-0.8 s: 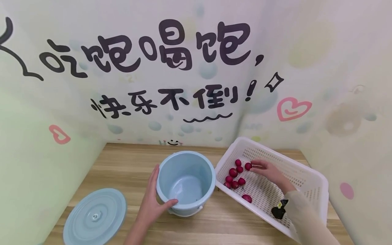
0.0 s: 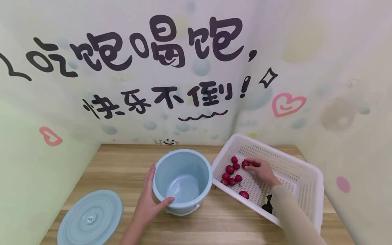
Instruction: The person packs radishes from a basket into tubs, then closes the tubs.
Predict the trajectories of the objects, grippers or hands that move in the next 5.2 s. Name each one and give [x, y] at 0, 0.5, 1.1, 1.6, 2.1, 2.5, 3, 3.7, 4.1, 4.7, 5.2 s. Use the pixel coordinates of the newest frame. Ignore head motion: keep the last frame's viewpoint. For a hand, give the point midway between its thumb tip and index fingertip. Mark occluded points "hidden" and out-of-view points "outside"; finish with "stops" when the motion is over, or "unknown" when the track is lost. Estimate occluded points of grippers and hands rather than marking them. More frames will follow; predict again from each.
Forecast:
small red radish: [245, 164] [245, 164] [245, 167] [248, 165] [247, 157] [244, 154] [239, 153] [231, 155] [226, 157] [217, 161] [210, 165]
right hand: [244, 163] [244, 163] [243, 167] [246, 165] [247, 155] [244, 152] [239, 151] [232, 153] [227, 155] [217, 158] [210, 162]

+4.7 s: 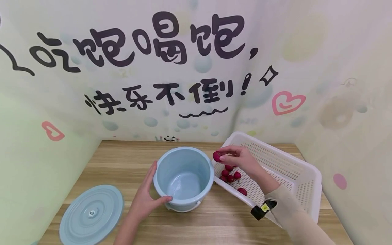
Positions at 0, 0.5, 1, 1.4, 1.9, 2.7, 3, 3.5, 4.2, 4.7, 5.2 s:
small red radish: [217, 157] [211, 160] [208, 163] [205, 165] [181, 179] stops
right hand: [217, 155] [211, 158] [206, 161] [205, 162] [207, 160] [214, 156] [217, 156] [222, 153] [229, 151] [236, 151] [238, 157]

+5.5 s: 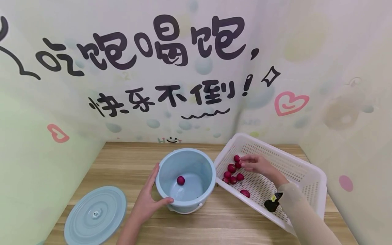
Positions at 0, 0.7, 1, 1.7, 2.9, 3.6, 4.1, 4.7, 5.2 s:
small red radish: [239, 177] [240, 177] [240, 177] [240, 177] [241, 175] [242, 172] [242, 169] [239, 168] [235, 167]
right hand: [240, 162] [240, 175] [239, 176] [239, 177] [241, 175] [242, 172] [241, 170] [238, 168] [234, 166]

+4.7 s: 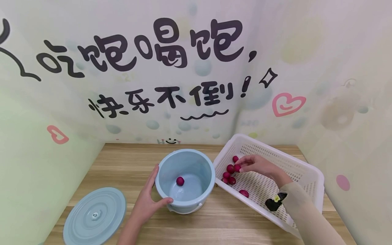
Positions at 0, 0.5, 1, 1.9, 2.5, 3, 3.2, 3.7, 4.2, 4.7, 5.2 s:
small red radish: [238, 168] [234, 167] [228, 166] [218, 165] [210, 165] [206, 167] [207, 167] [172, 191] stops
right hand: [237, 168] [233, 167] [228, 166] [218, 164] [210, 165] [207, 166] [207, 166] [208, 165] [211, 164] [216, 162] [220, 162]

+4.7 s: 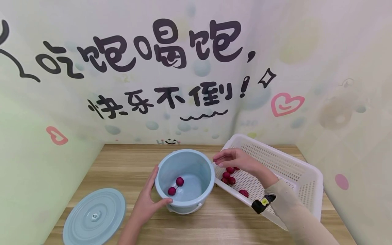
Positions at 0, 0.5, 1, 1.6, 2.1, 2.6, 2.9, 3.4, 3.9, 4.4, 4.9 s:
larger red radish: [244, 194] [244, 194] [244, 194] [244, 194] [244, 194] [244, 194] [244, 194] [244, 194] [245, 194] [245, 190] [244, 184]
right hand: [215, 162] [220, 162] [225, 162] [232, 162] [239, 164] [241, 176] [242, 185] [243, 193] [244, 193] [244, 189] [244, 183]

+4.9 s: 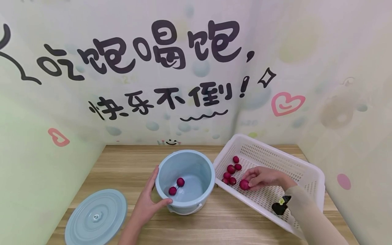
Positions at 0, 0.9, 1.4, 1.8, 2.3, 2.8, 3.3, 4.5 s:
larger red radish: [244, 184] [242, 179] [240, 178] [237, 177] [233, 175] [227, 174] [222, 173] [215, 173]
right hand: [245, 183] [242, 177] [240, 176] [237, 174] [233, 173] [229, 172] [223, 171] [215, 171]

